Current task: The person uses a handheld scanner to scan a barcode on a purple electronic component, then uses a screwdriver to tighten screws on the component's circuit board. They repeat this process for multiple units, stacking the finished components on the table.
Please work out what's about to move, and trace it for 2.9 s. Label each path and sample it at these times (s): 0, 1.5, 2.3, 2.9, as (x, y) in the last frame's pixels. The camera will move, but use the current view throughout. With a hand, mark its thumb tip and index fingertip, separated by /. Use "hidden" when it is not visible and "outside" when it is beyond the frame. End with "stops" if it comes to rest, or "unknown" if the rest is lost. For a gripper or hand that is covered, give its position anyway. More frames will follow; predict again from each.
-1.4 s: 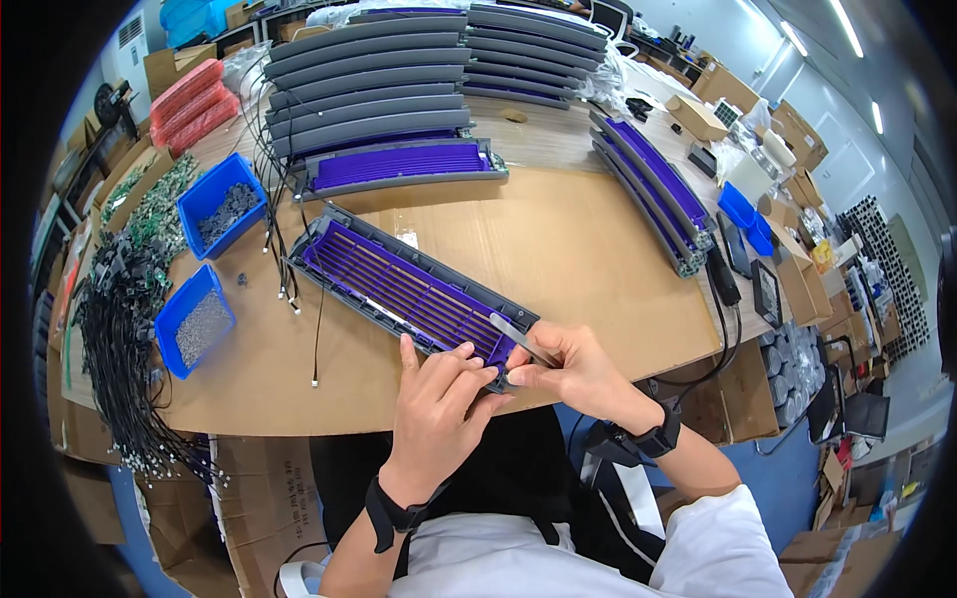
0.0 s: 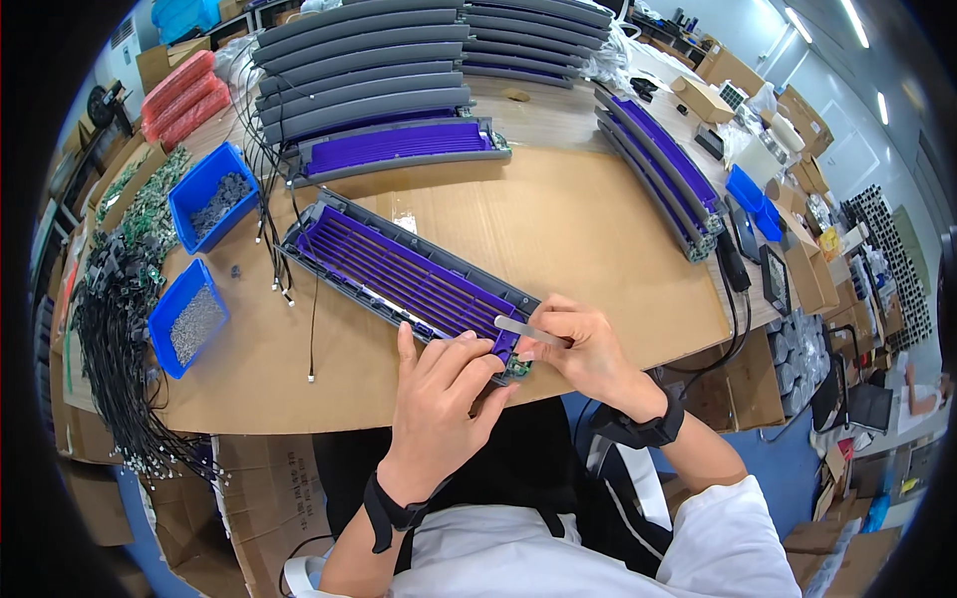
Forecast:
metal tweezers: (532, 332) (503, 347) hidden hidden
right hand: (521, 351)/(520, 344) (529, 345)/(512, 332) (567, 395)/(522, 341) (555, 386)/(527, 334)

